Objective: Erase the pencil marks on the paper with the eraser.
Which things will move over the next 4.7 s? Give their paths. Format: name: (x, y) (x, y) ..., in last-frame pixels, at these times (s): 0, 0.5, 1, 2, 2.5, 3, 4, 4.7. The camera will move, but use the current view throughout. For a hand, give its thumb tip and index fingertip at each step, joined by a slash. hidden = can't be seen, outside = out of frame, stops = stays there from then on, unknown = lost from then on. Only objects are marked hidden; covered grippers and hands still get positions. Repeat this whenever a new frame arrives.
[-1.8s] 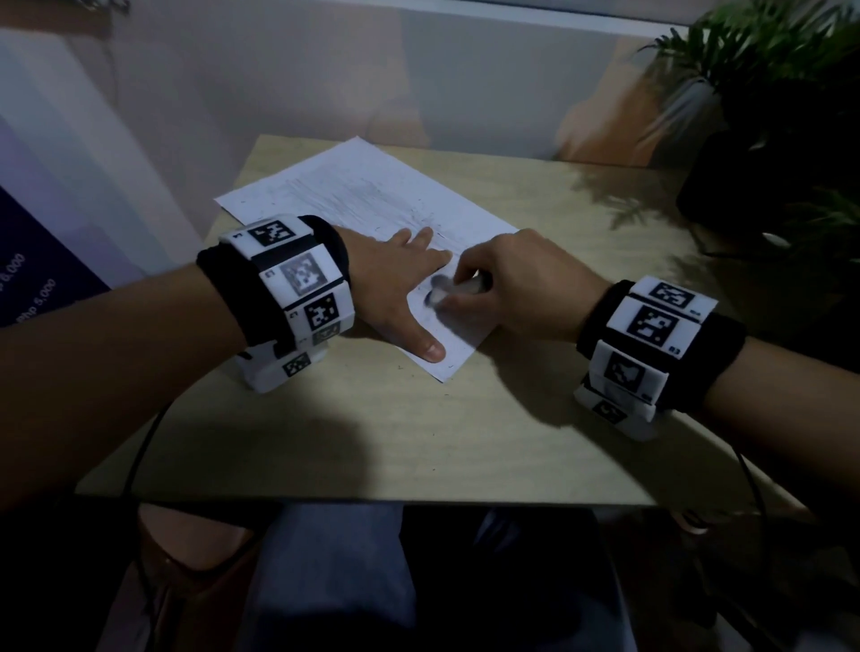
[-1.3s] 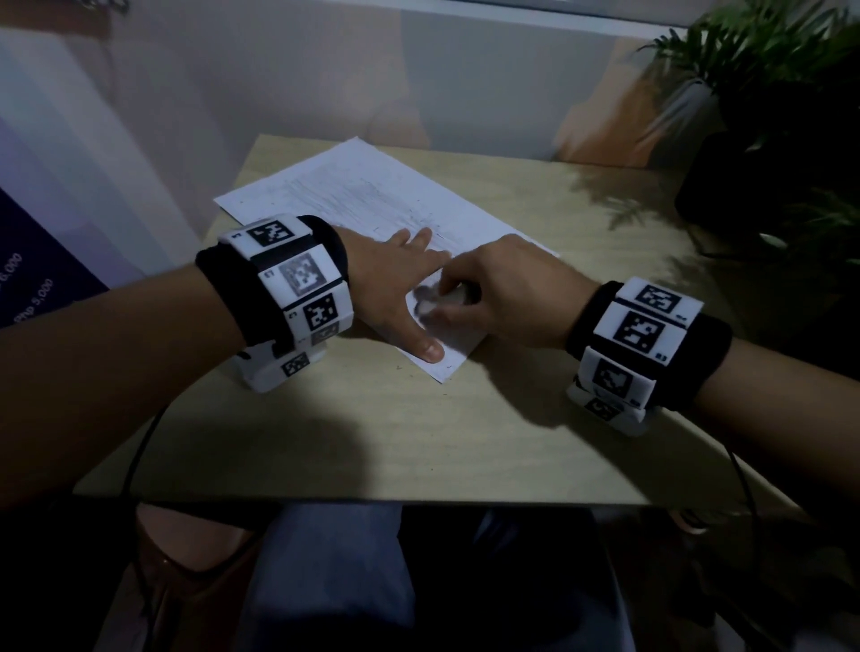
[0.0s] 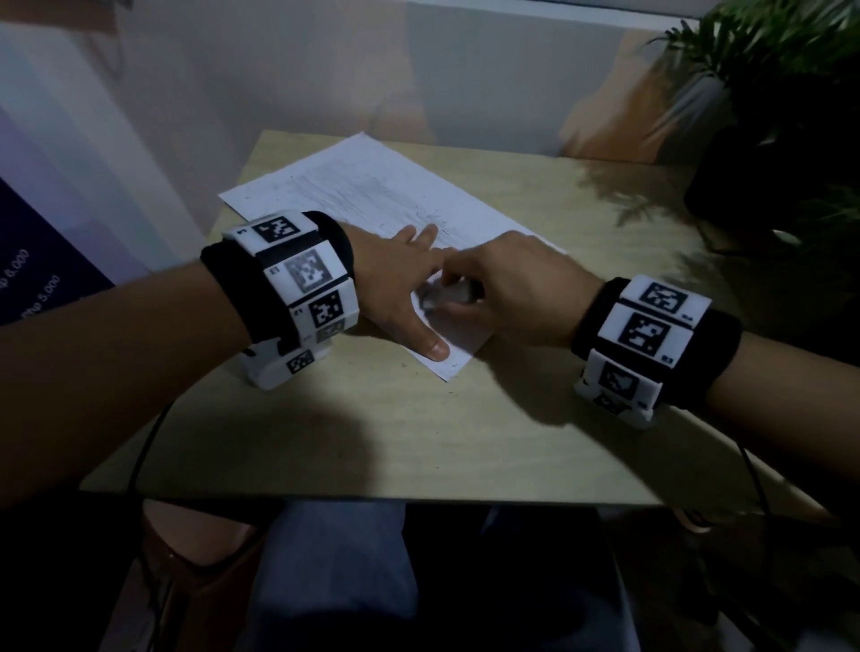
small white eraser: (446, 294) (494, 251) (470, 288) (496, 270) (512, 253) (499, 251) (496, 250) (496, 260)
left hand: (447, 359)/(460, 261) (447, 332)/(446, 241) (449, 334)/(448, 242) (454, 337)/(455, 247) stops
right hand: (435, 298)/(446, 294) (495, 250)/(501, 234) (467, 286)/(476, 278) (495, 270)/(503, 262) (508, 247)/(523, 250) (490, 247)/(506, 251) (484, 246)/(505, 248) (484, 259)/(511, 264)

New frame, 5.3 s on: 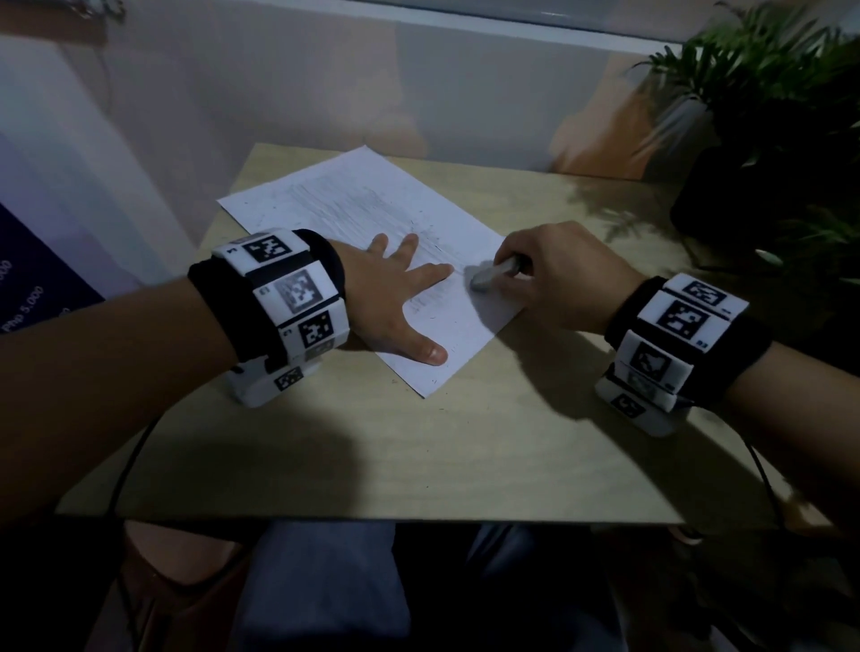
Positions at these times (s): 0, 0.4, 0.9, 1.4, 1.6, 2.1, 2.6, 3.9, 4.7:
small white eraser: (492, 274) (462, 283) (471, 286) (453, 304) (461, 293) (454, 297) (464, 278) (501, 284) (471, 280)
left hand: (447, 357)/(446, 262) (444, 357)/(448, 261) (447, 358)/(447, 262) (446, 357)/(445, 263) (448, 357)/(444, 262) (446, 358)/(446, 262) (445, 357)/(443, 263) (448, 361)/(447, 263) (440, 360)/(423, 246)
right hand: (484, 275)/(499, 277) (462, 267)/(494, 287) (456, 291)/(479, 285) (441, 310)/(466, 297) (449, 288)/(476, 287) (443, 297)/(469, 294) (451, 281)/(479, 281) (486, 289)/(512, 296) (460, 279)/(475, 280)

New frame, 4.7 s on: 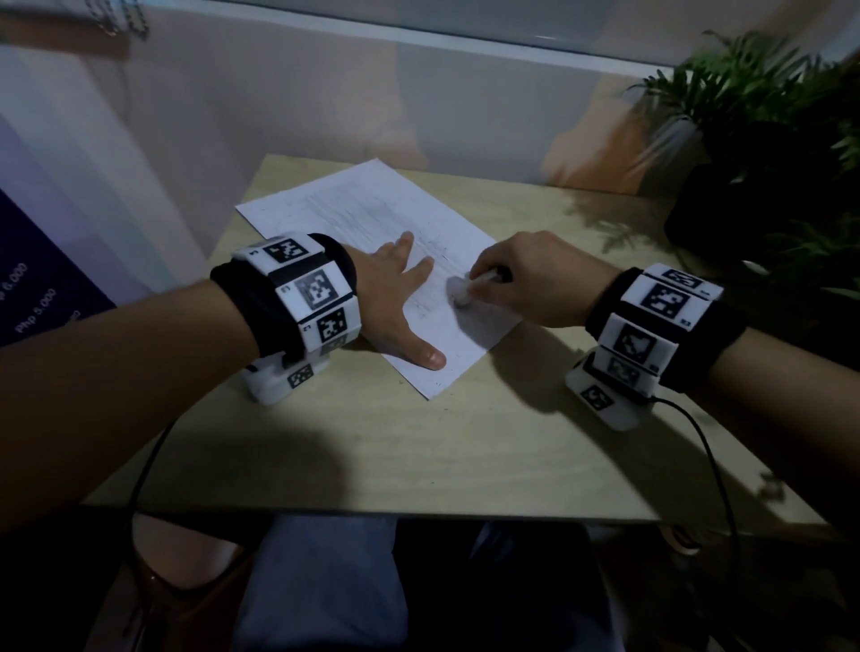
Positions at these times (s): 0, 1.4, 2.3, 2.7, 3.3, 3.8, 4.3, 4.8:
small white eraser: (474, 286) (494, 270) (452, 298) (449, 299) (450, 298) (443, 302) (451, 293) (441, 310)
left hand: (445, 362)/(428, 254) (441, 361)/(427, 256) (440, 363)/(441, 263) stops
right hand: (463, 285)/(478, 287) (478, 271)/(518, 275) (443, 298)/(469, 295) (440, 297)/(464, 296) (444, 290)/(470, 294) (429, 302)/(463, 305) (441, 287)/(472, 290) (431, 310)/(458, 309)

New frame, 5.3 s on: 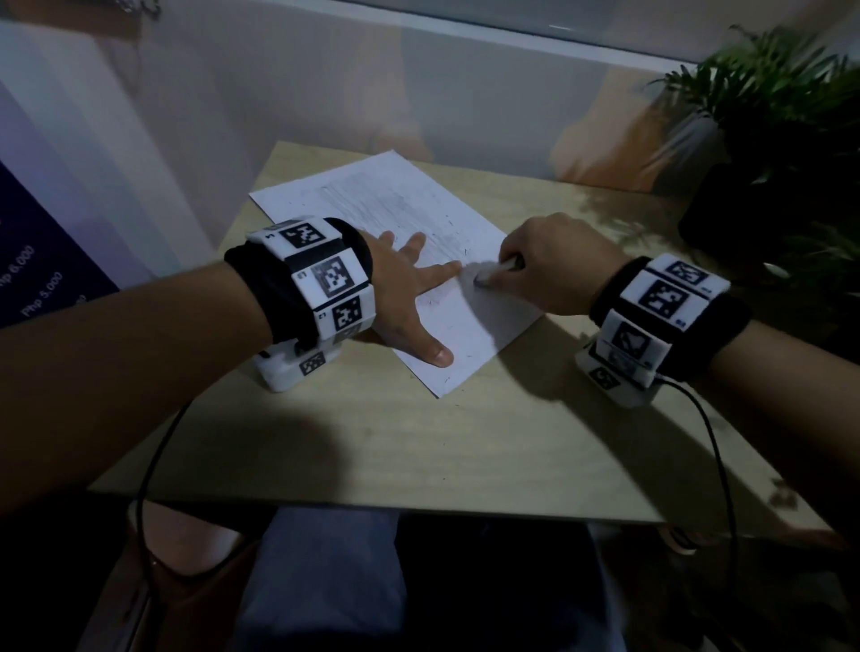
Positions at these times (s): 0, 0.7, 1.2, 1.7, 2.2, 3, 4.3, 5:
small white eraser: (492, 273) (505, 266) (492, 274) (485, 266) (496, 261) (488, 262) (480, 283) (479, 285)
right hand: (471, 275)/(518, 279) (485, 266)/(530, 273) (481, 275)/(519, 280) (471, 267)/(509, 274) (481, 262)/(523, 274) (477, 263)/(506, 260) (463, 287)/(492, 290) (467, 290)/(492, 290)

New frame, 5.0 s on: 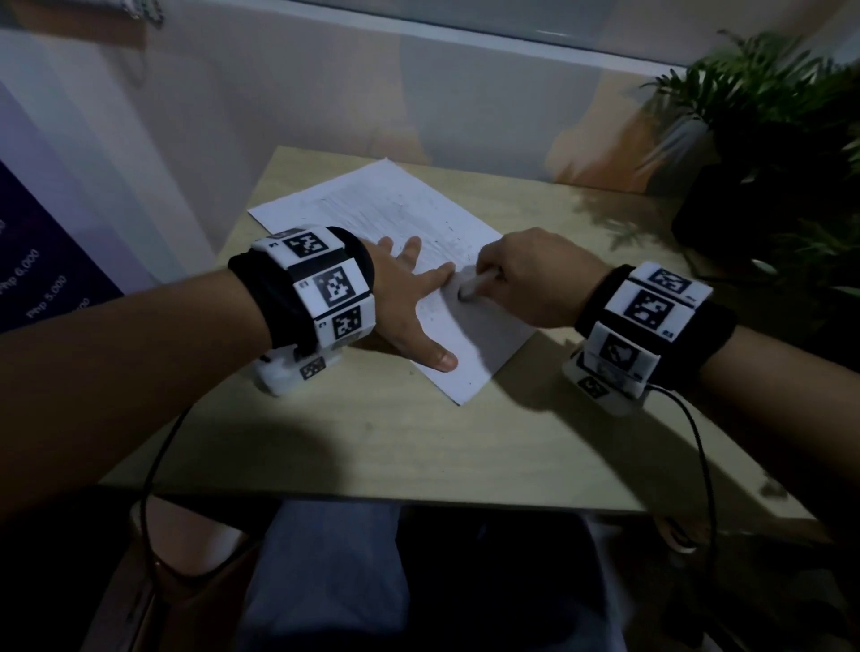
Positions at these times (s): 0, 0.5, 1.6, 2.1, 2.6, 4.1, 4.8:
small white eraser: (476, 284) (474, 279) (464, 279) (445, 304) (470, 282) (476, 278) (476, 285)
left hand: (455, 363)/(449, 258) (444, 363)/(447, 260) (445, 364)/(446, 262) (443, 365)/(449, 266) (454, 348)/(450, 264) (459, 333)/(454, 244) (449, 359)/(455, 263)
right hand: (464, 288)/(488, 288) (463, 277)/(491, 281) (459, 271)/(492, 278) (435, 301)/(461, 305) (455, 288)/(489, 292) (467, 279)/(489, 278) (464, 287)/(492, 289)

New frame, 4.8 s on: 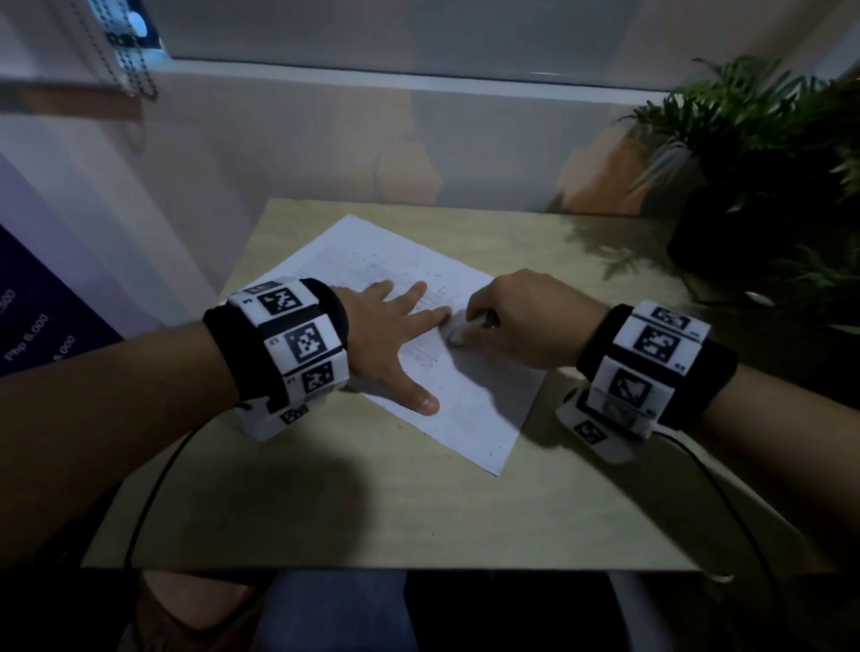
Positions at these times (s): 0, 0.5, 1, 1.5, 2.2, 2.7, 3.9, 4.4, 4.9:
small white eraser: (465, 329) (479, 311) (485, 313) (454, 352) (441, 362) (462, 332) (446, 347) (480, 308) (477, 313)
left hand: (439, 410)/(445, 305) (437, 409)/(446, 307) (435, 409)/(445, 307) (438, 409)/(447, 306) (441, 411)/(450, 309) (435, 406)/(445, 304) (440, 393)/(439, 297) (437, 399)/(438, 298) (436, 401)/(438, 300)
right hand: (452, 333)/(482, 331) (469, 308)/(494, 308) (474, 311)/(504, 314) (444, 358)/(468, 345) (435, 369)/(452, 357) (453, 330)/(482, 329) (448, 331)/(459, 332) (473, 300)/(496, 310) (465, 308)/(486, 314)

